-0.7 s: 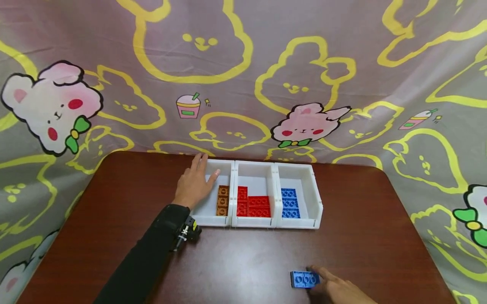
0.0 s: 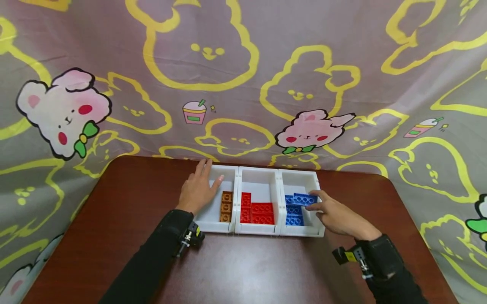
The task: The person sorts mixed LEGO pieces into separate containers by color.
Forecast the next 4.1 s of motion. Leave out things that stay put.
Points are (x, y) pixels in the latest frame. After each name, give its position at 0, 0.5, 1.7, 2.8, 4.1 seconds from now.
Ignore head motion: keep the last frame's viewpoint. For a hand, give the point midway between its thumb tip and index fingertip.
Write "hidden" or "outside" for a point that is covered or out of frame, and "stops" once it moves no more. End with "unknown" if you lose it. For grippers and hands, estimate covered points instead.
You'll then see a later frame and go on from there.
blue LEGO brick: (305, 199) (292, 189) stops
left hand: (213, 169) (213, 170) (213, 169) (214, 170) (227, 194)
right hand: (307, 214) (295, 198) (291, 190) (301, 178) (298, 177)

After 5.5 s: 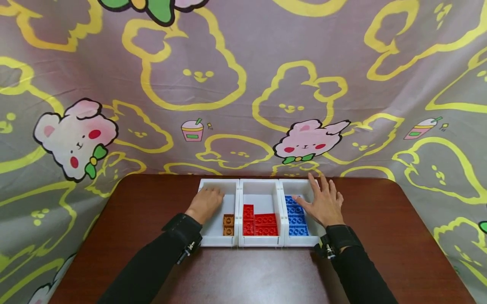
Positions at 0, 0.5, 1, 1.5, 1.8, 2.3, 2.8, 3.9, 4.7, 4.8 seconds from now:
orange square LEGO brick: (228, 220) (228, 220) (228, 220) (229, 220) (229, 220) hidden hidden (210, 204) stops
orange square LEGO brick: (228, 231) (228, 231) (228, 231) (228, 231) (228, 231) (228, 231) (228, 231) (229, 230) (224, 221) (223, 221)
left hand: (214, 200) (213, 199) (210, 210) (230, 218) (229, 218) (217, 214) (214, 215) (228, 228) (224, 224) (221, 224)

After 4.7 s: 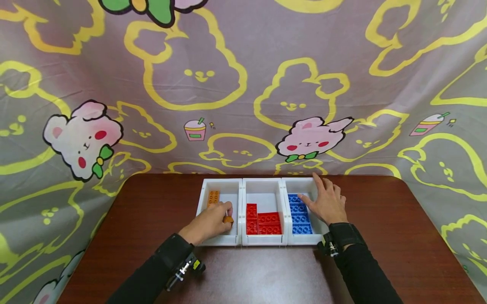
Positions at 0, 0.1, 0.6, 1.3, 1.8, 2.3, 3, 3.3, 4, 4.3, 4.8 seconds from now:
orange square LEGO brick: (228, 220) (227, 220) hidden hidden (213, 218) stops
short red LEGO brick: (252, 211) (252, 211) (252, 211) (252, 211) (252, 211) (252, 211) (252, 211) (252, 211) (251, 211) (252, 208) (256, 199)
left hand: (227, 222) (224, 222) (218, 220) (212, 218) (214, 202) (216, 182) unknown

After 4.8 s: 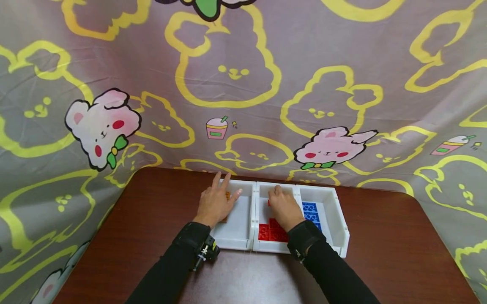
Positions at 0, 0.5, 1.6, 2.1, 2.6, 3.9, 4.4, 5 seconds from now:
short red LEGO brick: (264, 232) (264, 232) (264, 232) (264, 230) (271, 209) (274, 209) hidden hidden
right hand: (269, 200) (270, 202) (266, 211) (255, 232) (264, 206) (267, 223) (266, 225) (263, 211)

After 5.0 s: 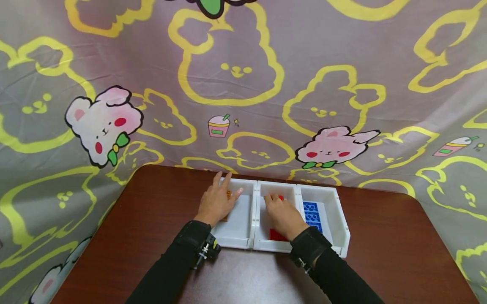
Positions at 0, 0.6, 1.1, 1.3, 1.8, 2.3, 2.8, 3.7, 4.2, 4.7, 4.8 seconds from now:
short red LEGO brick: hidden (275, 208) (275, 208) (275, 208) (275, 208) (275, 208) (275, 208) (275, 208) (274, 209) (277, 219) (277, 219)
long red LEGO brick: (279, 236) (279, 236) (279, 236) (275, 234) (274, 234) (271, 228) (269, 230) stops
right hand: (264, 210) (261, 221) (269, 231) (270, 238) (267, 233) (265, 233) (262, 234) (269, 219) (272, 211) stops

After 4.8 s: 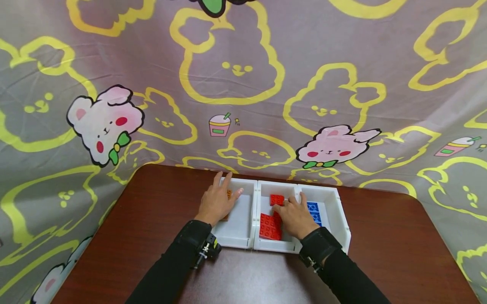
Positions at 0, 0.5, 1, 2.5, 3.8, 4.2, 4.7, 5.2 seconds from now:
short red LEGO brick: (278, 219) hidden hidden (287, 232) (287, 232) (285, 233) (282, 221) (280, 220)
long red LEGO brick: (269, 220) (270, 223) (270, 223) (270, 223) (270, 199) stops
long red LEGO brick: (269, 233) (270, 234) (270, 234) (270, 234) (270, 210) stops
right hand: (274, 215) (273, 210) (278, 220) (279, 209) (270, 212) (284, 239) (285, 234) (280, 235)

